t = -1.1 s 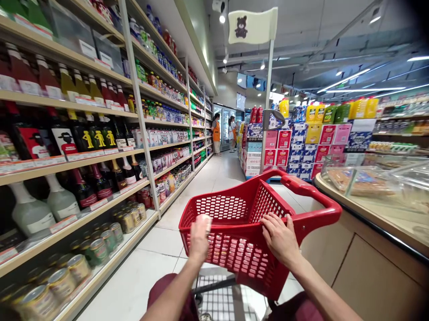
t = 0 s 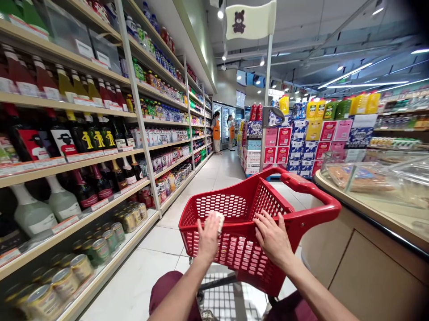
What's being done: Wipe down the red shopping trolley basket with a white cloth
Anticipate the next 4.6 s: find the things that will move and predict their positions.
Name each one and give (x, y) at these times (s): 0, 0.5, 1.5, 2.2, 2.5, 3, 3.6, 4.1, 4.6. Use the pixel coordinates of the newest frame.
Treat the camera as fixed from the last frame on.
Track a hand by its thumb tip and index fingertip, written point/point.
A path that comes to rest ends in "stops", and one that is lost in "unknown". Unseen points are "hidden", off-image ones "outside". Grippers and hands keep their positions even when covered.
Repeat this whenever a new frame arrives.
white cloth: (217, 221) (202, 218) (220, 225) (226, 225) (222, 223) (220, 227) (267, 214) (313, 203) (312, 202)
left hand: (206, 236)/(217, 216) (200, 231)/(208, 214) (205, 236)/(216, 219) (209, 235)/(222, 218) (212, 233)/(220, 217) (212, 242)/(210, 222) (222, 244)/(226, 223) stops
right hand: (260, 226)/(255, 220) (265, 224)/(261, 217) (245, 228)/(240, 222) (248, 229)/(242, 221) (243, 233)/(236, 224) (223, 227)/(221, 226) (276, 220)/(267, 216) (308, 214)/(301, 208) (311, 210)/(304, 196)

